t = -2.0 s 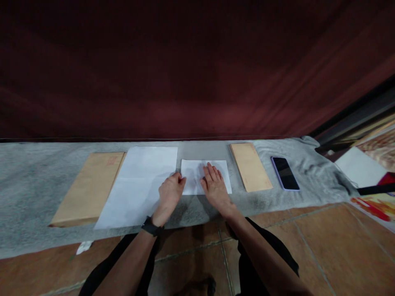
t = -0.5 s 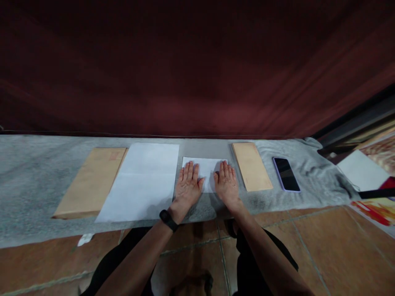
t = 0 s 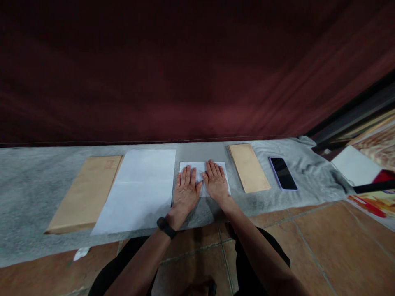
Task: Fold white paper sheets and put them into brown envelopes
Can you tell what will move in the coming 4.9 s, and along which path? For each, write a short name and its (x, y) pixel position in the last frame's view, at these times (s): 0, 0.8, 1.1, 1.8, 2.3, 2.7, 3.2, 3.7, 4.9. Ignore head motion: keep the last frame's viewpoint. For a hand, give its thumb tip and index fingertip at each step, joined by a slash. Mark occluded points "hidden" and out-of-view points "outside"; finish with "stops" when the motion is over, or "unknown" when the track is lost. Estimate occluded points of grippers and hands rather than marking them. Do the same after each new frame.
left hand: (199, 183)/(194, 170) (199, 182)/(200, 167) (199, 182)/(200, 168) (192, 187)/(188, 172) (198, 207)/(195, 188) (195, 202)/(188, 185) (200, 186)/(201, 171) (198, 179)/(198, 166) (194, 177)/(189, 165)
right hand: (204, 175)/(207, 164) (207, 177)/(209, 165) (201, 180)/(203, 168) (217, 186)/(221, 173) (204, 208)/(209, 188) (216, 199)/(224, 181) (202, 185)/(206, 172) (205, 174)/(207, 165) (222, 174)/(224, 170)

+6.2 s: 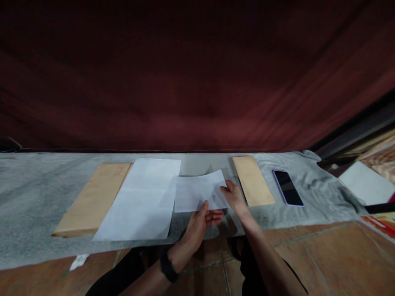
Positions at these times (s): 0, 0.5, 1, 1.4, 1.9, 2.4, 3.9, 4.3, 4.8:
left hand: (208, 200)/(216, 209) (215, 213)/(221, 232) (212, 219)/(216, 205) (211, 215)/(206, 197) (201, 217)/(204, 200) (196, 215)/(194, 196) (201, 199)/(204, 184) (199, 195)/(194, 182) (197, 196)/(191, 183)
right hand: (221, 188)/(219, 187) (226, 191)/(225, 192) (224, 193)/(222, 193) (226, 192)/(225, 185) (199, 221)/(201, 200) (214, 213)/(220, 194) (203, 198)/(205, 185) (209, 194)/(216, 181) (214, 192)/(223, 180)

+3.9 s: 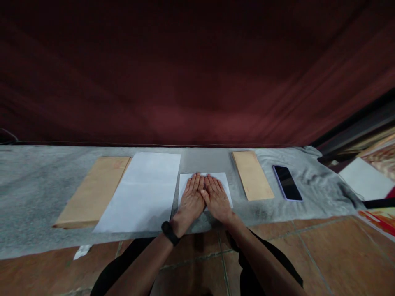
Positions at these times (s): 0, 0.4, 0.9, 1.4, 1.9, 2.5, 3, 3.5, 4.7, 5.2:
left hand: (201, 193)/(204, 178) (198, 189)/(194, 176) (196, 190)/(191, 177) (200, 190)/(199, 176) (198, 188)/(190, 175) (201, 203)/(201, 186) (201, 211)/(198, 192) (200, 212)/(192, 193) (192, 190)/(187, 173) (193, 189)/(192, 189)
right hand: (203, 192)/(205, 179) (208, 188)/(215, 175) (213, 186)/(223, 174) (205, 189)/(207, 176) (212, 189)/(220, 175) (208, 200)/(210, 183) (207, 205)/(209, 188) (220, 194)/(228, 180) (225, 183)/(224, 184) (224, 175)/(222, 165)

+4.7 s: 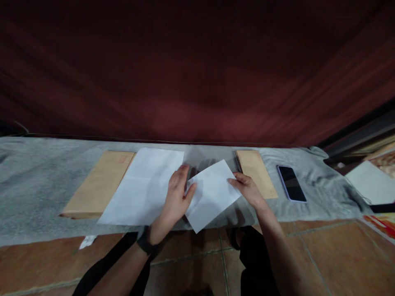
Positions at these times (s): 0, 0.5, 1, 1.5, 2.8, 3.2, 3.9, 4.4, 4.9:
folded white paper sheet: (212, 193) (207, 185) (207, 188) (205, 191) (209, 186) (212, 181) (211, 184) stops
left hand: (196, 186)/(191, 169) (196, 186)/(195, 185) unknown
right hand: (229, 181)/(227, 181) (228, 173)/(226, 162) (209, 194)/(206, 182) (230, 203)/(216, 193) (229, 194)/(214, 185) (230, 184)/(221, 181) (234, 182)/(236, 178) (214, 192)/(212, 180) (211, 197)/(207, 182)

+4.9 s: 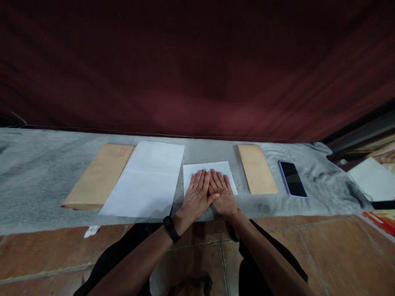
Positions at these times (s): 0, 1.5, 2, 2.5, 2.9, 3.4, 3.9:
folded white paper sheet: (209, 180) (207, 181) (207, 181) (207, 181) (208, 181) (224, 154) (200, 185)
left hand: (218, 196)/(212, 175) (204, 180)/(202, 166) (199, 186)/(197, 171) (204, 202)/(203, 185) (204, 202)/(200, 182) (197, 186)/(191, 166) (190, 178)/(198, 175)
right hand: (210, 191)/(207, 177) (214, 176)/(216, 165) (223, 182)/(227, 169) (224, 188)/(228, 175) (226, 187)/(234, 179) (246, 169)/(243, 170) (216, 200)/(210, 200)

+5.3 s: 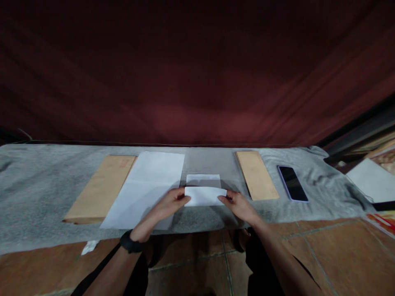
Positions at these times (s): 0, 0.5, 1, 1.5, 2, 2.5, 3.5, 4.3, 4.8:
left hand: (192, 199)/(192, 202) (190, 189)/(188, 194) (189, 185)/(187, 187) (189, 183)/(186, 184) (189, 183)/(186, 182) (205, 189)/(203, 179) (196, 195)/(194, 179) (202, 190)/(200, 177) (210, 195)/(210, 181)
right hand: (220, 197)/(218, 200) (219, 190)/(220, 181) (218, 186)/(221, 176) (218, 183)/(221, 177) (197, 201)/(198, 184) (207, 197)/(206, 182) (224, 193)/(224, 179) (212, 191)/(215, 177) (225, 182)/(222, 174)

